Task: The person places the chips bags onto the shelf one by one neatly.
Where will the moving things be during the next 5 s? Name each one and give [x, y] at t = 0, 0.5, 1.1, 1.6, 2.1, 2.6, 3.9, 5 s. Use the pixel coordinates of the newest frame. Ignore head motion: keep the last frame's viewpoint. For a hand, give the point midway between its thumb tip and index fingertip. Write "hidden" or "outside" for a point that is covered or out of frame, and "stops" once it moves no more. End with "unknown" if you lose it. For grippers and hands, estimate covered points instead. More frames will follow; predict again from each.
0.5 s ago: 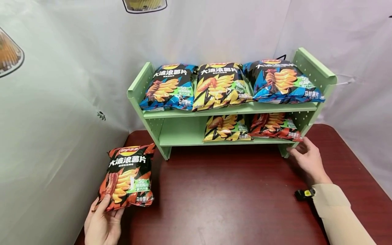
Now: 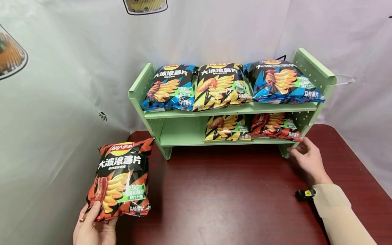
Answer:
red and black chips bag: [122, 180] [140, 178] [169, 172] [175, 153] [176, 141] [178, 137] [180, 136] [179, 131]
left hand: [89, 200] [107, 195] [137, 178] [147, 159] [153, 148] [156, 144] [169, 156] [184, 139]

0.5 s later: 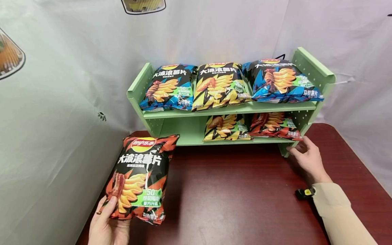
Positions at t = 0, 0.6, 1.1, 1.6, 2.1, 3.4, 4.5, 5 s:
red and black chips bag: [139, 178] [168, 172] [174, 153] [175, 141] [177, 137] [179, 136] [179, 131] [180, 127]
left hand: [106, 195] [137, 179] [146, 159] [152, 148] [156, 144] [169, 156] [183, 139] [185, 133]

